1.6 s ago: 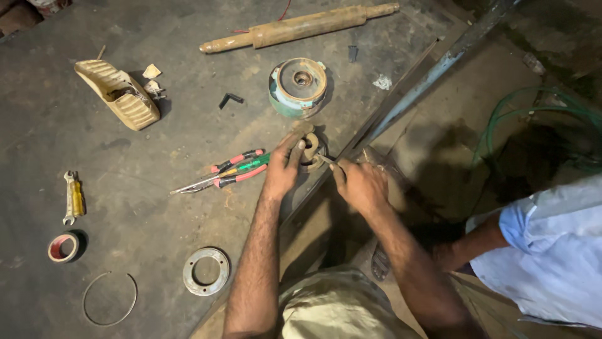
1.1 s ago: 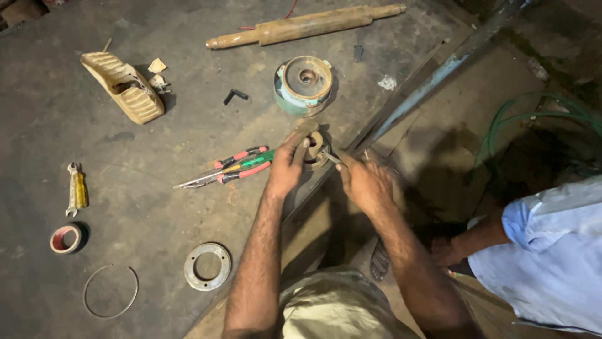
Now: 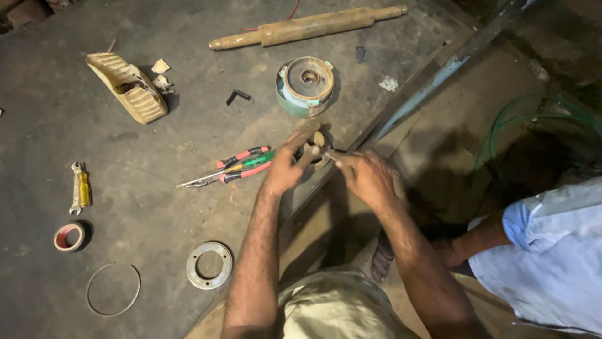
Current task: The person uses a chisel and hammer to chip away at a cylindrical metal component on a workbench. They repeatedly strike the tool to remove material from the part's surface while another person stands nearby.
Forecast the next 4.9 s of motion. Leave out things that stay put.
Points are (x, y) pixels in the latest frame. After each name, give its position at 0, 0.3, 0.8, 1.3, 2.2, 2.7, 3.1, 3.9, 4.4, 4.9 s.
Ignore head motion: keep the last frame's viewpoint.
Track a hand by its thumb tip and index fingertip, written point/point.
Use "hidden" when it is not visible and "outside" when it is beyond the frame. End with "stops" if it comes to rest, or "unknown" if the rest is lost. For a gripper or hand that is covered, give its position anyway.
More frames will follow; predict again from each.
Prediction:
left hand: (317, 150)/(316, 126) (315, 148)/(305, 122) (320, 148)/(309, 123) (321, 148)/(309, 122) (311, 143)/(307, 121) (313, 141)/(307, 124) (313, 142)/(308, 125) (317, 145)/(302, 122) (314, 144)/(307, 123) (321, 150)/(312, 123)

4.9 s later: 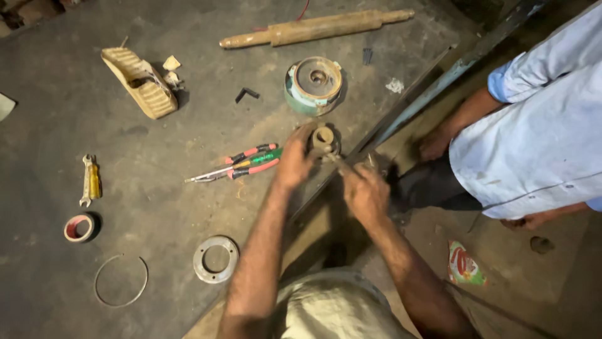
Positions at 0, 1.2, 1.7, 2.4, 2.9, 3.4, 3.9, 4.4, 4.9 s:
thin flat metal chisel blade: (338, 162) (336, 155) (335, 152) (337, 151) (336, 157) (340, 148) (336, 158) (339, 147) (336, 161)
right hand: (346, 175)/(338, 159) (343, 156)/(349, 157) (343, 160)/(349, 160) (342, 157)/(349, 159) (343, 161)/(348, 160) (346, 159)/(352, 158) (346, 160)/(350, 159) (346, 161)/(348, 160) (344, 164)/(348, 161)

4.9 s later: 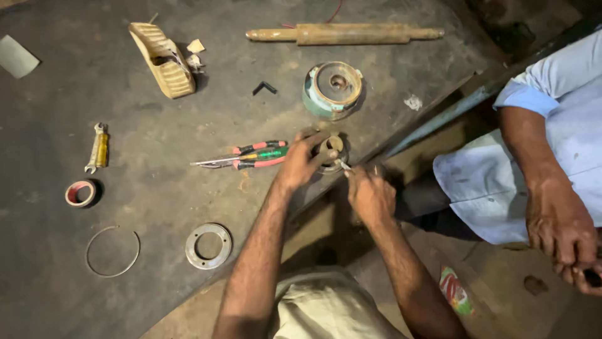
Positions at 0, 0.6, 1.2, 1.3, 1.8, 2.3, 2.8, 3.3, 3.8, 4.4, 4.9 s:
thin flat metal chisel blade: (344, 167) (346, 162) (344, 169) (347, 161) (345, 171) (349, 159) (349, 160) (347, 161) (342, 168) (345, 155) (341, 160)
left hand: (333, 157)/(328, 131) (329, 158)/(322, 139) (329, 158)/(322, 138) (329, 158)/(322, 138) (328, 158)/(323, 137) (328, 157)/(321, 138) (328, 157)/(322, 138) (328, 156)/(323, 136) (327, 156)/(320, 135) (323, 151)/(316, 132) (323, 152)/(314, 134)

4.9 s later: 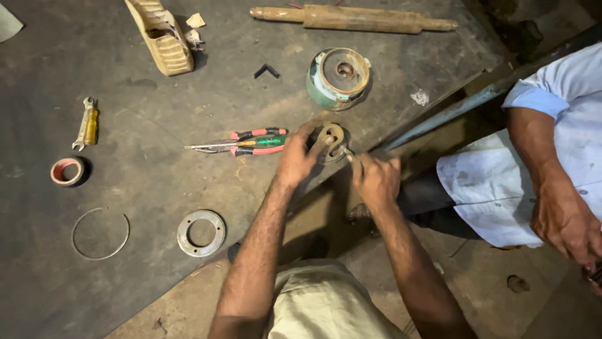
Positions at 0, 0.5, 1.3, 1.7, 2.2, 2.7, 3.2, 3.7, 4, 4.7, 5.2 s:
left hand: (330, 141)/(322, 123) (332, 139)/(322, 120) (331, 139)/(321, 121) (332, 139)/(322, 120) (331, 140)/(324, 118) (332, 140)/(322, 120) (332, 139)/(323, 120) (335, 150)/(334, 123) (333, 146)/(323, 119) stops
right hand: (355, 155)/(358, 159) (354, 158)/(359, 163) (357, 161)/(356, 158) (352, 163)/(356, 169) (357, 158)/(364, 160) (356, 161)/(362, 162) (356, 160)/(361, 160) (359, 170)/(362, 166) (364, 158)/(365, 152) (362, 160)/(361, 159) (366, 162)/(362, 161)

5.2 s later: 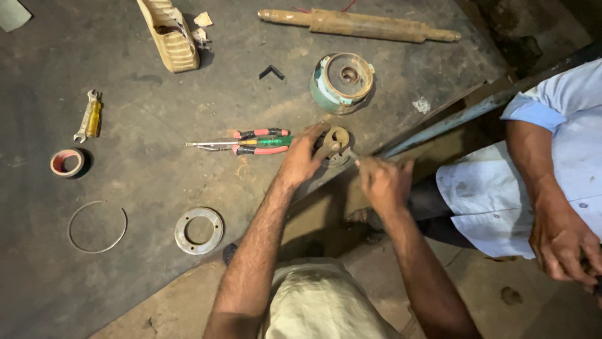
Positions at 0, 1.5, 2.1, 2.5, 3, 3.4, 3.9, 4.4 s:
rusty flanged cylindrical metal part: (336, 146) (334, 145) (333, 144) (337, 144) (359, 105) (347, 127) (333, 140) (331, 144)
thin flat metal chisel blade: (354, 156) (347, 161) (331, 167) (337, 176) (381, 188) (386, 181) (375, 176) (348, 169)
left hand: (336, 147)/(327, 124) (333, 146)/(325, 125) (334, 147)/(325, 125) (334, 154)/(331, 121) (348, 113)/(339, 87) (332, 133)/(335, 105) (328, 154)/(336, 126) (323, 158)/(332, 127)
right hand: (366, 167)/(362, 166) (353, 168)/(356, 169) (341, 171)/(348, 175) (341, 182)/(345, 182) (387, 199)/(389, 194) (393, 191)/(396, 188) (379, 192)/(380, 173) (350, 185)/(351, 172)

